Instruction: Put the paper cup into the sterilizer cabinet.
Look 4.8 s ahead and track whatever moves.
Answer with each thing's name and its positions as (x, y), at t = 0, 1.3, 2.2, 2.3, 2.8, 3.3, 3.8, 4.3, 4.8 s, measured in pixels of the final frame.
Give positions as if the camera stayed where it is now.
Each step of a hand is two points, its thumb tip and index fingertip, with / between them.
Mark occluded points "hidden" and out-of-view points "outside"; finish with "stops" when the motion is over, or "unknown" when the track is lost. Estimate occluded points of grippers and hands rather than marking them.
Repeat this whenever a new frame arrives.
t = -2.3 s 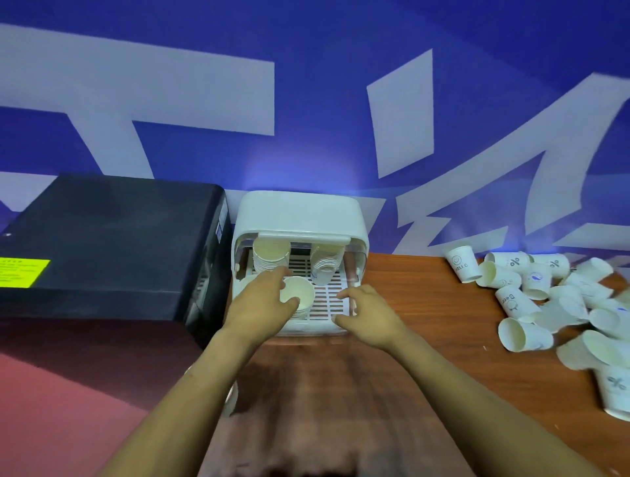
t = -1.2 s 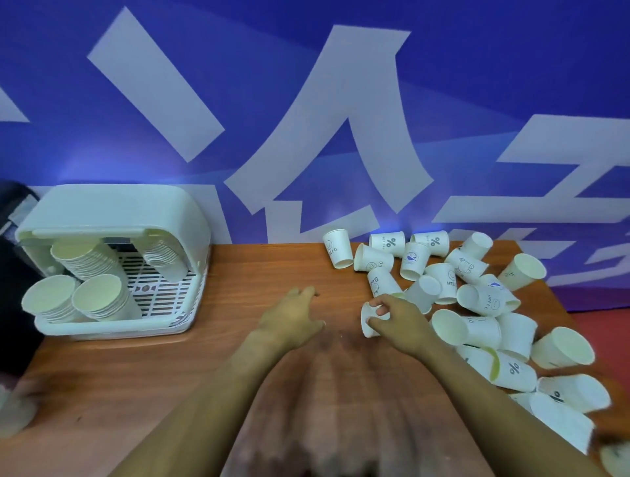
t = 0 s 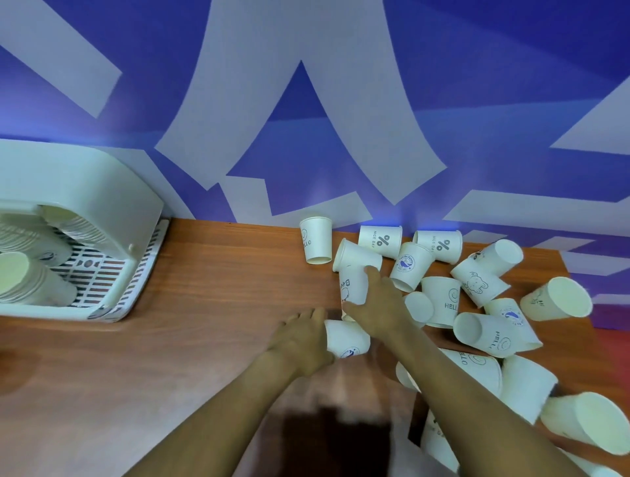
white paper cup with blue logo: (345, 338) (17, 317) outside outside outside outside outside stops
white paper cup with black print: (354, 287) (111, 305) outside outside outside (15, 277) stops
left hand: (332, 354)/(323, 318) (2, 339)/(16, 267) outside outside outside outside outside (68, 315)/(89, 284) (256, 298)/(259, 269)
right hand: (341, 300)/(366, 267) (75, 325)/(128, 276) outside outside outside outside/(24, 243) outside/(23, 279) (126, 339)/(154, 314) (320, 306)/(325, 286)

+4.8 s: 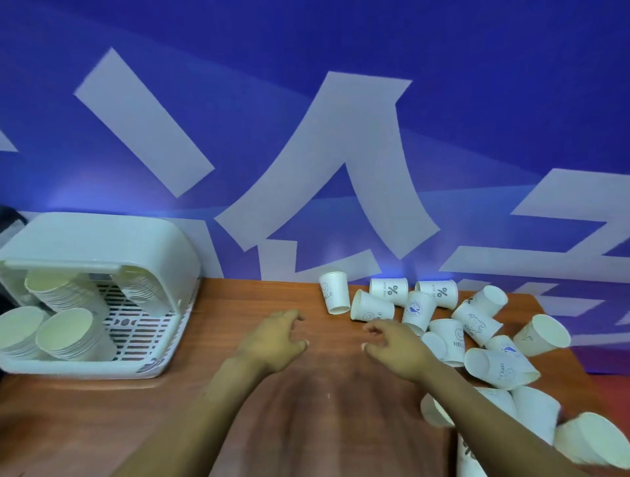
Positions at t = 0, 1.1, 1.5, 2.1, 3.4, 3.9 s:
white paper cup with HELLO smiley: (335, 292) (342, 289) (327, 293) (260, 299) outside outside
white paper cup with black print: (372, 307) (361, 309) (361, 309) (327, 315) (81, 325) (69, 315)
left hand: (308, 340)/(305, 316) (351, 292)/(330, 274) (339, 303)/(312, 267) (274, 313)/(246, 272) outside outside
right hand: (362, 344)/(361, 328) (362, 311)/(359, 282) (361, 317)/(361, 280) (320, 337)/(333, 287) (16, 358)/(73, 303) (12, 338)/(65, 286)

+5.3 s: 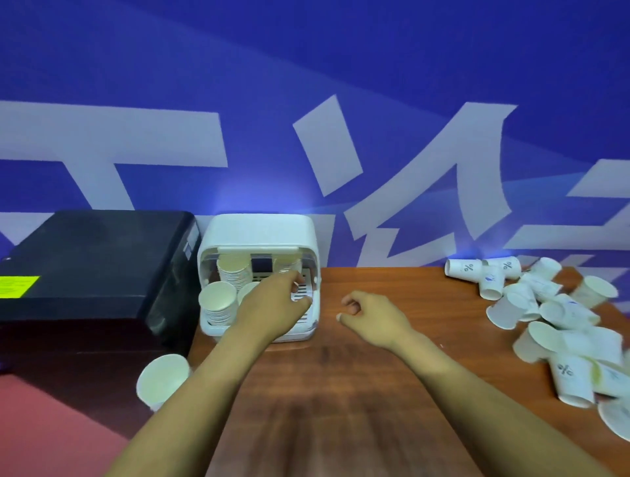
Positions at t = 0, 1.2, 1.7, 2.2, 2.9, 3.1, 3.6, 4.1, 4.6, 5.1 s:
white paper cup: (537, 342) (557, 337) (544, 339) (488, 318) (336, 306) (308, 299) (233, 268) (219, 274) (231, 294) (224, 295)
white paper cup with percent sign: (572, 379) (572, 379) (575, 385) (542, 349) (399, 320) (377, 308) (298, 274) (261, 283) (259, 297) (258, 296)
left hand: (309, 295)/(304, 279) (582, 350)/(555, 312) (567, 350)/(540, 316) (517, 331)/(486, 300) (357, 317)/(332, 279) (330, 308)/(303, 274) (245, 275)/(224, 242) (226, 278)/(209, 251) (237, 297)/(218, 275) (240, 287)/(237, 260)
right hand: (337, 313)/(341, 301) (591, 363)/(579, 349) (576, 361)/(569, 359) (546, 333)/(555, 336) (403, 301)/(424, 305) (374, 301)/(381, 287) (293, 278)/(300, 247) (251, 287)/(259, 256) (249, 306)/(259, 275) (266, 300)/(271, 274)

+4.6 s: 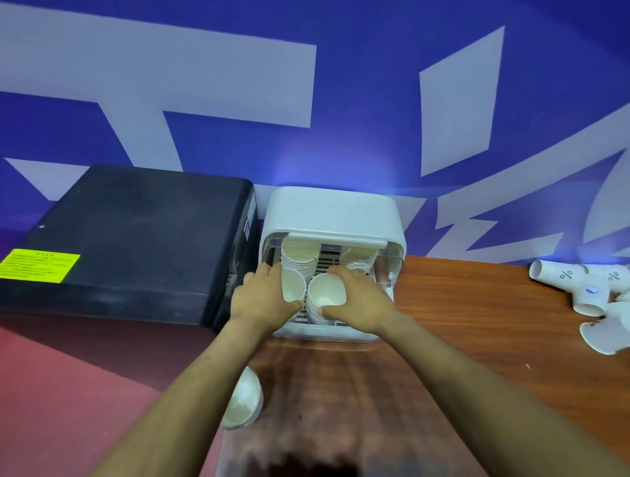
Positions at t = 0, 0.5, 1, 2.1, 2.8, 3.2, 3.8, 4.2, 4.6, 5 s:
white paper cup with HELLO smiley: outside outside outside outside outside outside outside (508, 437) (442, 352) (346, 297)
white paper cup with animal drawing: outside outside outside outside outside outside outside (619, 424) (530, 359) (436, 316)
left hand: (307, 297)/(281, 264) (319, 293)/(312, 255) (507, 364)/(492, 330) outside outside outside outside (567, 462)/(530, 403) (483, 361)/(454, 313) (362, 295)/(349, 256)
right hand: (319, 308)/(329, 268) (346, 309)/(348, 273) (538, 365)/(530, 348) outside outside outside outside outside/(620, 355) (539, 360)/(530, 291) (433, 320)/(437, 285)

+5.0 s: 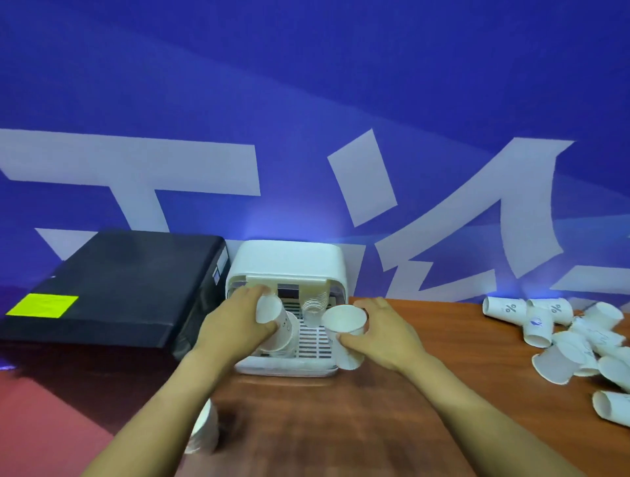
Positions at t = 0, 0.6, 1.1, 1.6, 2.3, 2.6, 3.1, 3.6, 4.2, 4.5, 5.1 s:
white paper cup with HELLO smiley: (276, 322) (228, 303) (236, 301) (232, 297) (240, 293) (238, 301) (245, 327) stops
white paper cup with animal drawing: (345, 334) (277, 312) (281, 319) (282, 320) hidden hidden hidden (273, 325) stops
left hand: (278, 315)/(272, 285) (226, 302)/(229, 277) (237, 301)/(236, 278) (221, 315)/(218, 280) (234, 315)/(236, 272) (233, 314)/(236, 288) (239, 338)/(240, 315) (254, 315)/(255, 287) (448, 398)/(435, 366) (508, 408)/(490, 377) (617, 416)/(588, 382)
right hand: (337, 335)/(348, 309) (263, 312)/(286, 288) (269, 327)/(287, 298) (274, 328)/(291, 295) (233, 308)/(255, 266) (226, 316)/(240, 281) (241, 340)/(250, 304) (279, 340)/(278, 317) (478, 412)/(467, 391) (549, 421)/(536, 403) outside

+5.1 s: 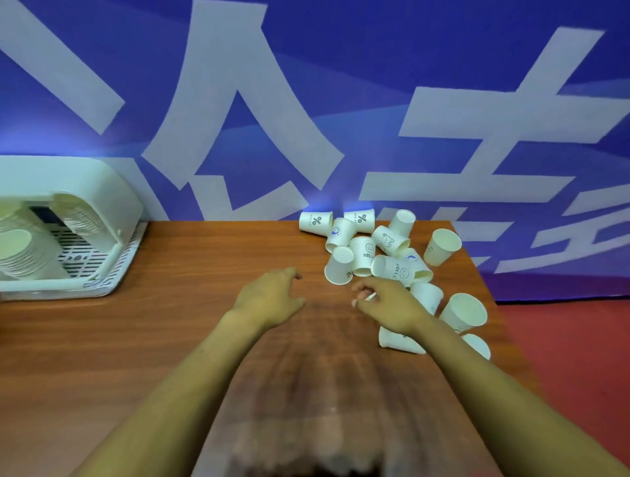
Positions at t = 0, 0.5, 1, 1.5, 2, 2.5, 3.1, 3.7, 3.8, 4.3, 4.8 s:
white paper cup with percent sign: (401, 339) (401, 339) (410, 342) (378, 328) (228, 307) (162, 280) (38, 256) outside outside outside outside
white paper cup with percent sign: (475, 347) (475, 347) (468, 360) (432, 339) (306, 287) (227, 271) (101, 265) outside outside outside (5, 252)
left hand: (305, 297)/(302, 272) (415, 344)/(409, 304) (398, 344)/(403, 318) (387, 344)/(367, 313) (233, 314)/(219, 273) (161, 282)/(153, 252) (18, 259)/(23, 227) outside outside outside outside
right hand: (352, 301)/(350, 291) (461, 349)/(447, 326) (483, 368)/(454, 339) (438, 337)/(433, 313) (300, 313)/(312, 261) (215, 299)/(235, 229) (68, 273)/(120, 239) outside outside outside/(2, 203) outside/(24, 231)

